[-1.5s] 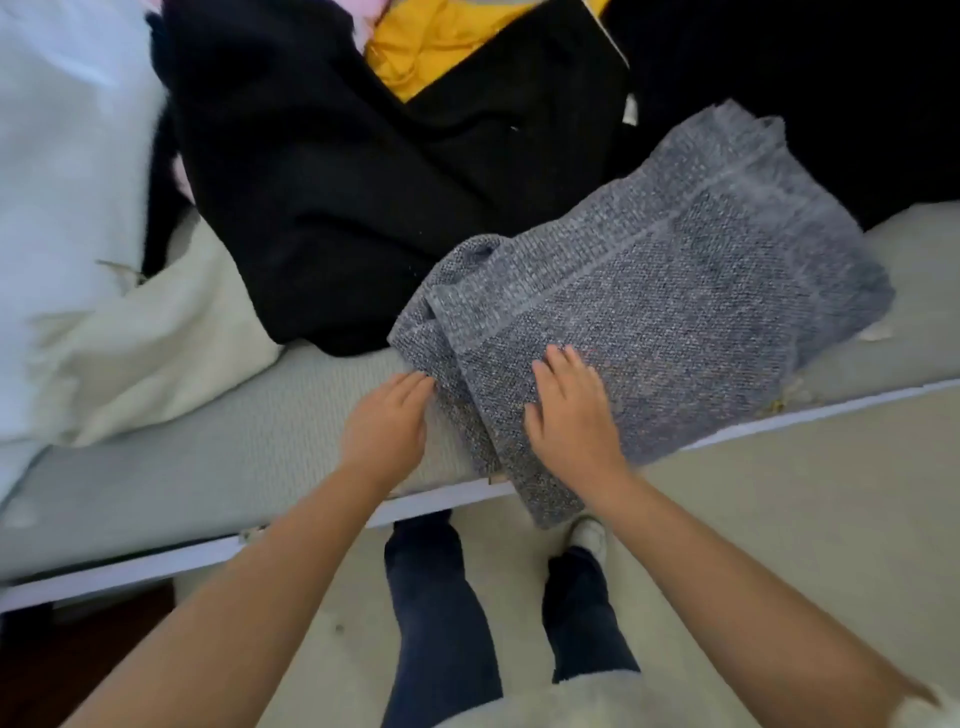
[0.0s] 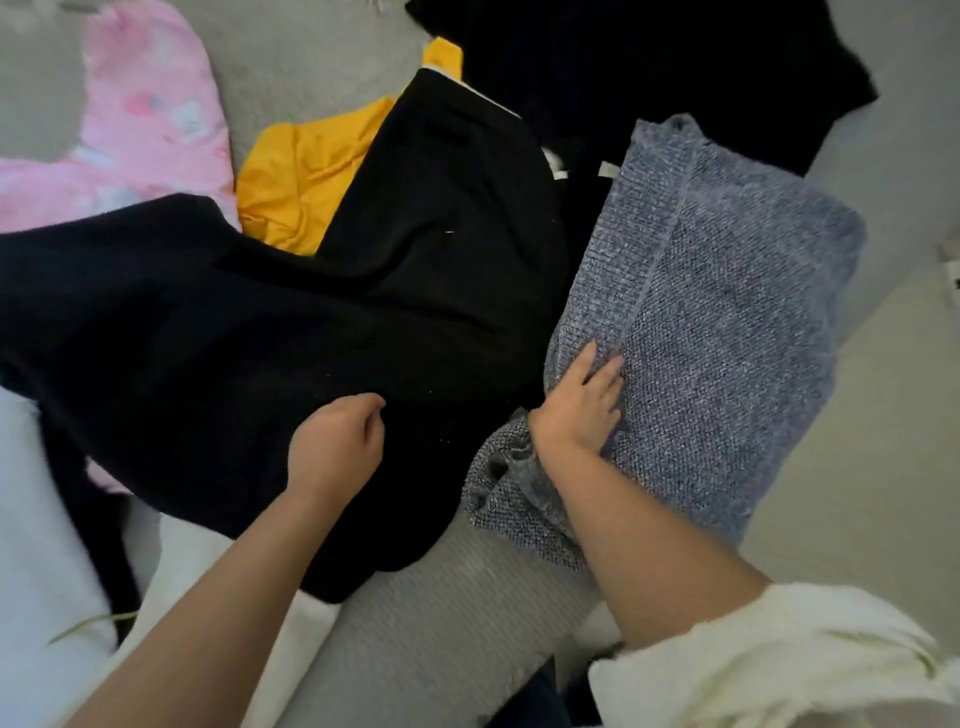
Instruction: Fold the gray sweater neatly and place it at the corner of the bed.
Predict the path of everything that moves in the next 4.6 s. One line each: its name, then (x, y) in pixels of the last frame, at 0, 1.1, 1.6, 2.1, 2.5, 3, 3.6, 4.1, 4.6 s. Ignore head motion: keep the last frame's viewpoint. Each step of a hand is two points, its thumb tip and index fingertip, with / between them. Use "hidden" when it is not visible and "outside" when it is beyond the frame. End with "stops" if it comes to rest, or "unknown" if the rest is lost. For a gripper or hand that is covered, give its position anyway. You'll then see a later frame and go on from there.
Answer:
gray knit sweater: (698, 345) (698, 362) (823, 317) outside outside outside outside outside outside
left hand: (370, 408)/(378, 394) (607, 277)/(660, 264) (739, 263)/(804, 218) outside unknown
right hand: (535, 402)/(598, 343) (575, 412)/(635, 374) (859, 532)/(882, 434) outside outside unknown

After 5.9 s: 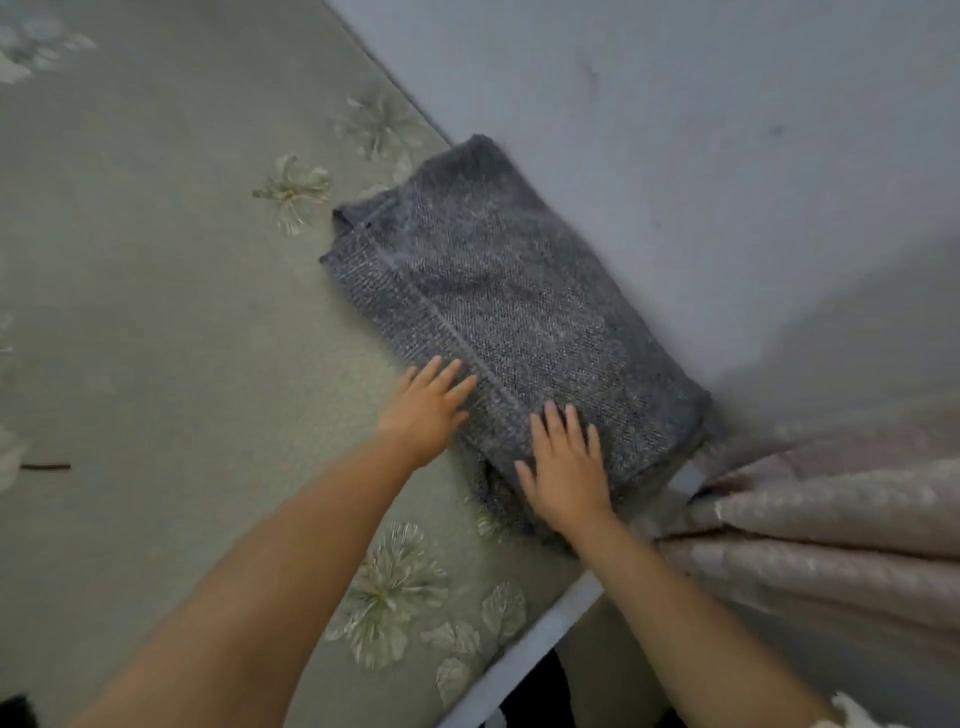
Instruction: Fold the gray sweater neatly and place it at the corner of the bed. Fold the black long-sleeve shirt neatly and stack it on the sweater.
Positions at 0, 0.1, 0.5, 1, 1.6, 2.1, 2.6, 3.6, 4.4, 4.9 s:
gray knit sweater: (518, 323) (512, 322) (502, 336) stops
black long-sleeve polo shirt: (188, 575) (188, 575) (188, 575) (188, 575) (188, 575) outside (158, 632) (268, 614) (243, 641) (251, 594)
left hand: (466, 401)/(473, 362) (478, 417)/(476, 374) (473, 424)/(465, 381) outside outside outside outside outside/(81, 704) outside outside
right hand: (516, 452)/(533, 402) (511, 454)/(523, 403) (506, 457)/(524, 404) (179, 676)/(153, 627) outside outside outside (315, 631)/(294, 619) (271, 638)/(255, 591) (35, 486)/(52, 479)

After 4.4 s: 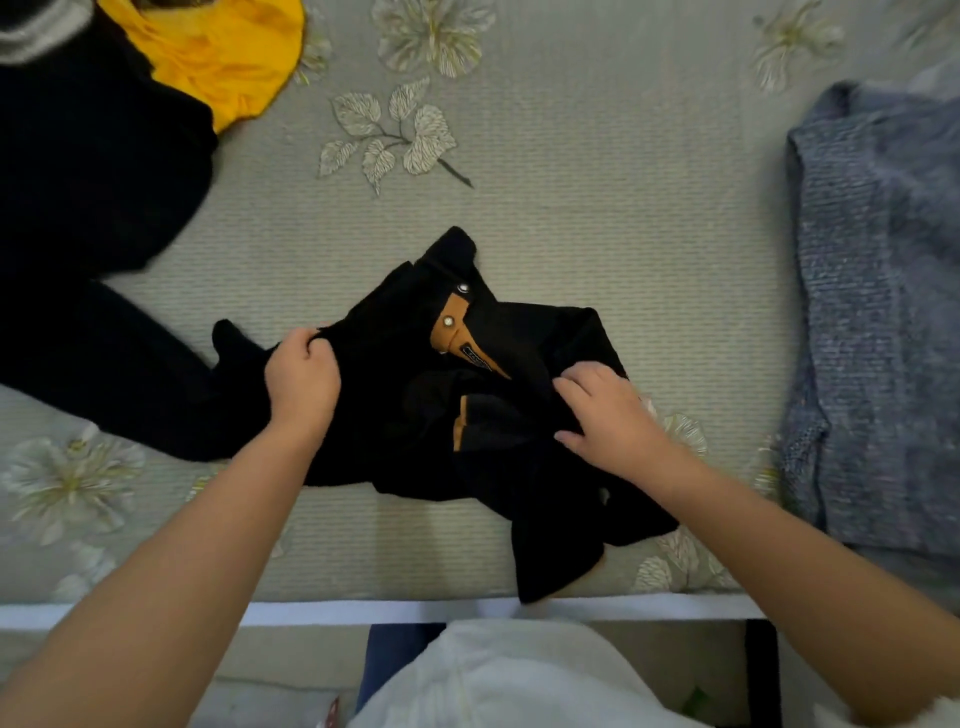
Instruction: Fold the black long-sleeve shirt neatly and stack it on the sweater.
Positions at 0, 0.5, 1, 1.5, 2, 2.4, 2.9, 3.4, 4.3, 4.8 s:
black long-sleeve polo shirt: (450, 413) (466, 384) (483, 383) (471, 391) (471, 131) hidden hidden (421, 525) (459, 351) (488, 346)
left hand: (309, 341)/(329, 347) (243, 323)/(232, 330) (333, 322)/(311, 319) (330, 278)/(331, 286) outside unknown
right hand: (557, 432)/(558, 387) (518, 181)/(515, 186) (611, 324)/(615, 323) (535, 270)/(534, 273) outside unknown

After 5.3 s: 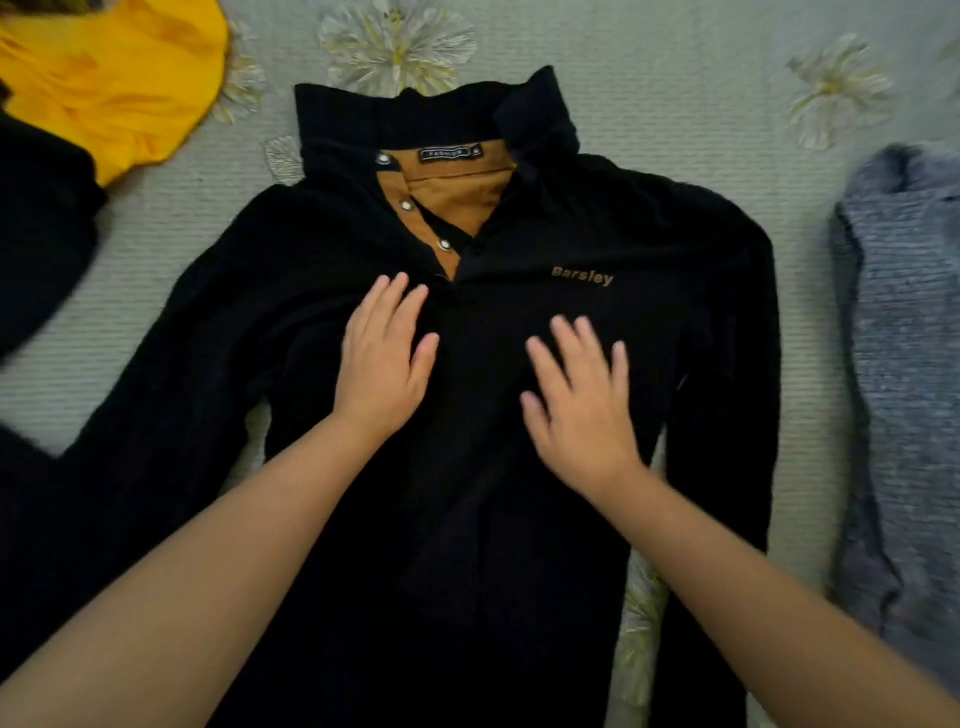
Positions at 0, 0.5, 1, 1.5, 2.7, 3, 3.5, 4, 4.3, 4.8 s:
black long-sleeve polo shirt: (465, 458) (457, 449) (436, 449) (434, 447) (472, 516) (454, 528) (464, 525) (467, 515) (495, 509) (501, 534)
left hand: (429, 331)/(414, 283) (279, 177)/(276, 190) (308, 233)/(290, 183) (324, 640)/(302, 579) outside outside (420, 656)/(429, 585) (570, 543)/(568, 479) (637, 507)/(615, 440) (460, 493)/(439, 435)
right hand: (530, 399)/(539, 347) (444, 398)/(466, 357) (444, 400)/(463, 348) (476, 562)/(497, 505) outside outside (698, 673)/(741, 630) outside outside (846, 334)/(847, 274)

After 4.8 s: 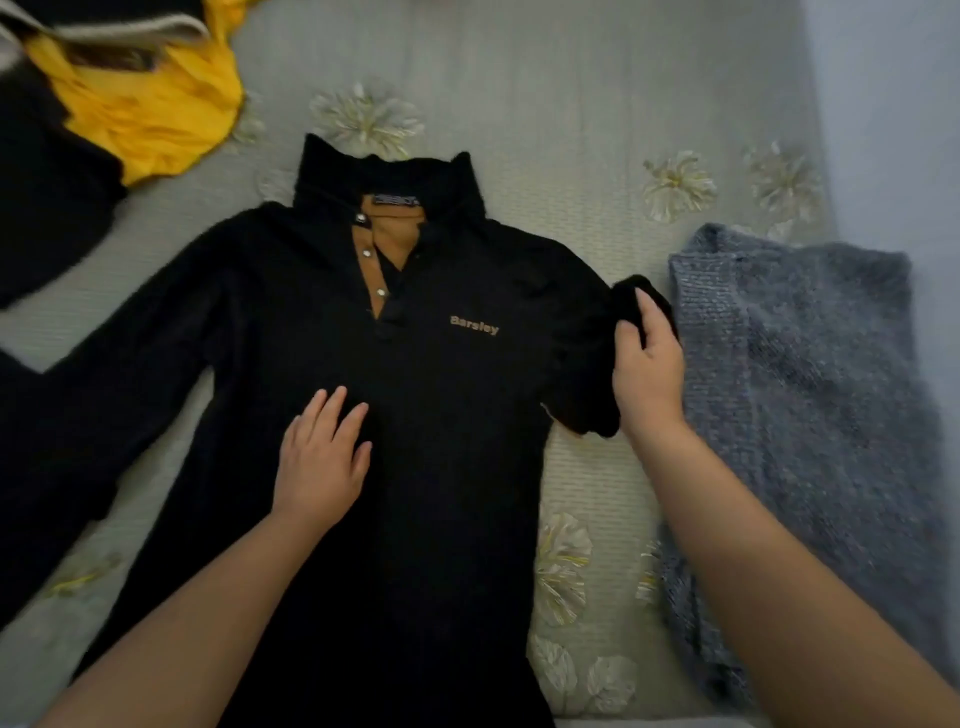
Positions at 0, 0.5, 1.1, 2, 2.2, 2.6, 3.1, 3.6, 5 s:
black long-sleeve polo shirt: (390, 458) (347, 422) (360, 396) (390, 396) (393, 393) (398, 391) (450, 386) (476, 379) (385, 406)
left hand: (368, 436)/(358, 393) (227, 430)/(211, 383) (226, 251)/(221, 251) (404, 322)/(404, 324) (417, 317)/(424, 290) (417, 291)/(416, 291) (571, 289)/(568, 262) (622, 274)/(608, 287) (319, 318)/(312, 278)
right hand: (622, 319)/(631, 286) (407, 361)/(404, 358) (506, 356)/(504, 354) (577, 271)/(577, 282) (582, 276)/(578, 291) (606, 279)/(594, 271) (545, 396)/(557, 369) (587, 412)/(577, 412) (450, 375)/(474, 342)

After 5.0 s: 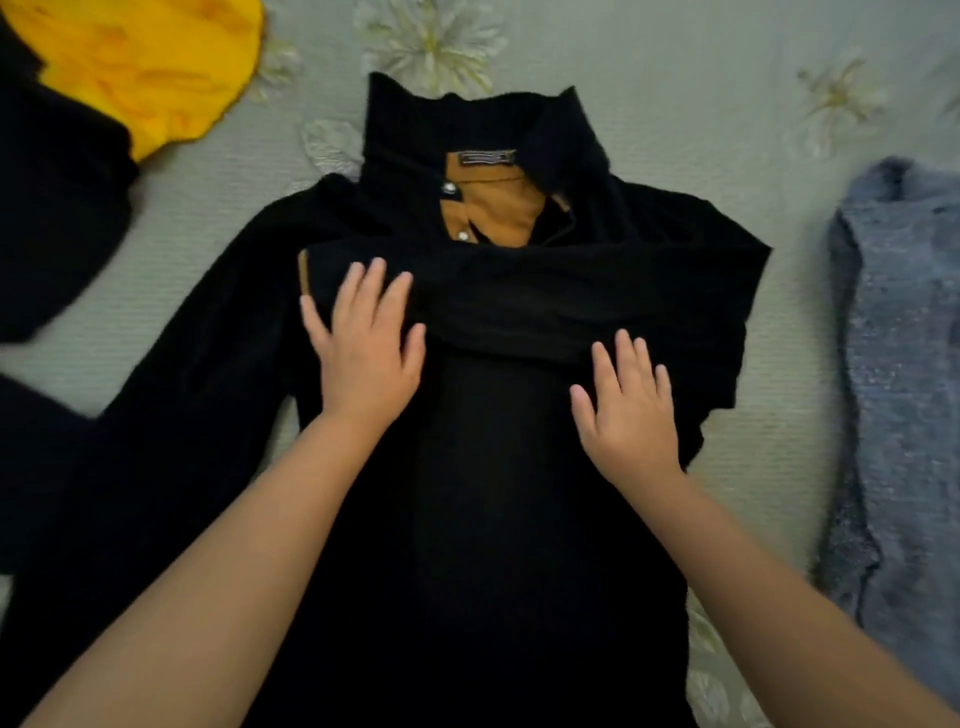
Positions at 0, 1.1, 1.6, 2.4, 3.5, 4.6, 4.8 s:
black long-sleeve polo shirt: (502, 428) (262, 561) (456, 521) (546, 414) (498, 430) (508, 422) (505, 414)
left hand: (414, 325)/(399, 273) outside (386, 217)/(398, 180) (410, 340)/(383, 277) (321, 252)/(271, 232) (330, 348)/(346, 287) (377, 259)/(372, 235)
right hand: (574, 383)/(596, 337) (279, 512)/(247, 462) (599, 502)/(606, 436) (738, 294)/(718, 289) (741, 295)/(737, 309) (681, 270)/(683, 266) (671, 259)/(680, 267)

